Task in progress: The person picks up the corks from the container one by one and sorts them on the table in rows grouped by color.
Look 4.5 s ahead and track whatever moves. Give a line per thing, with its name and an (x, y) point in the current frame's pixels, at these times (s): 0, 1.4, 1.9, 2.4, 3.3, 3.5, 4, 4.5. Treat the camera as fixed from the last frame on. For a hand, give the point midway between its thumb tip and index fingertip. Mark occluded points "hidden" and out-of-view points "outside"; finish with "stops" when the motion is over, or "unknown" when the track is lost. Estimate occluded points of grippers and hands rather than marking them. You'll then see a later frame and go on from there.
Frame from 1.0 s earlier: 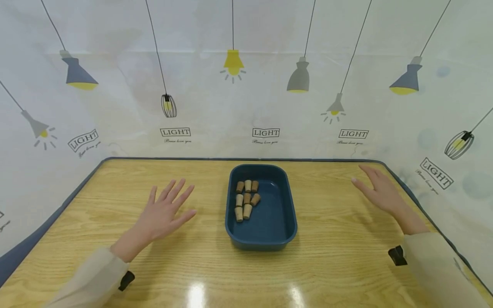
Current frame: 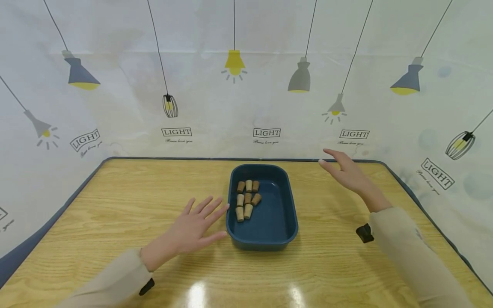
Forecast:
dark brown cork: (256, 186) (256, 186) (256, 186) (256, 186) (256, 186) (256, 184) (258, 176) (271, 172)
right hand: (318, 156) (258, 163) (254, 171) (254, 179) (256, 185) (257, 183) (259, 174) (270, 171)

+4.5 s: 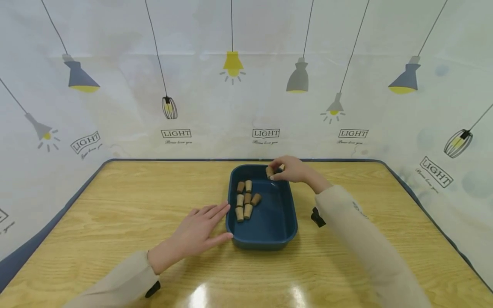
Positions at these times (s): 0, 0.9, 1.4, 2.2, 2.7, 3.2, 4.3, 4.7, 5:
dark brown cork: (270, 172) (303, 181) (308, 188) stops
right hand: (269, 171) (301, 180) (306, 185) (305, 184) (305, 185) (308, 179) (262, 171) (251, 172) (246, 171)

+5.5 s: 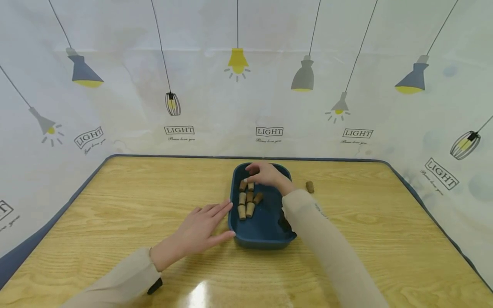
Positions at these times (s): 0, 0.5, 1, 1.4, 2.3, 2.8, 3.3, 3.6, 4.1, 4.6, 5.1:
dark brown cork: (243, 186) (243, 186) (243, 185) (244, 185) (247, 180) (253, 172) (262, 168) (275, 169) (297, 171) (313, 174) (325, 181)
right hand: (246, 174) (246, 179) (243, 180) (244, 182) (248, 178) (252, 171) (261, 167) (273, 168) (295, 169) (310, 173) (322, 178)

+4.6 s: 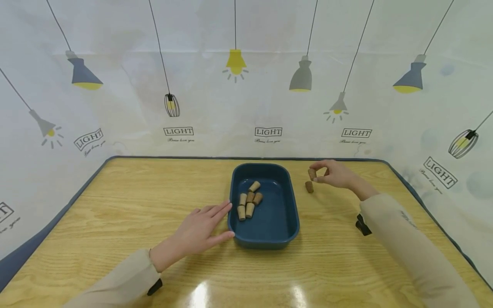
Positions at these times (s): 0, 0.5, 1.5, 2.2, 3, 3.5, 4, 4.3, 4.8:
dark brown cork: (312, 174) (324, 180) (322, 185) stops
right hand: (309, 173) (321, 178) (320, 182) (314, 174) (276, 164) (257, 165) (253, 173) (254, 181) (256, 192)

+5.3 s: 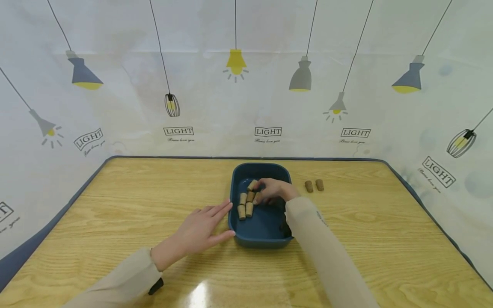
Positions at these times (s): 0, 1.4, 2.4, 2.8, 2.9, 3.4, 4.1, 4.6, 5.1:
dark brown cork: (257, 197) (254, 187) (274, 173) (288, 172) (293, 172) (313, 176) (334, 187) (339, 193) (337, 188)
right hand: (254, 194) (254, 184) (271, 172) (286, 171) (290, 170) (310, 175) (329, 184) (336, 190) (332, 185)

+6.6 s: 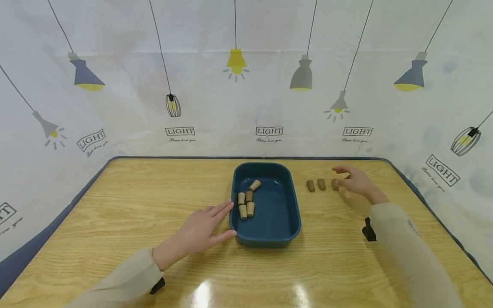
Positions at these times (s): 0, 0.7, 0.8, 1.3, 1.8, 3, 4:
right hand: (330, 174) (300, 170) (297, 170) (279, 169) (261, 165) (248, 186) (247, 193)

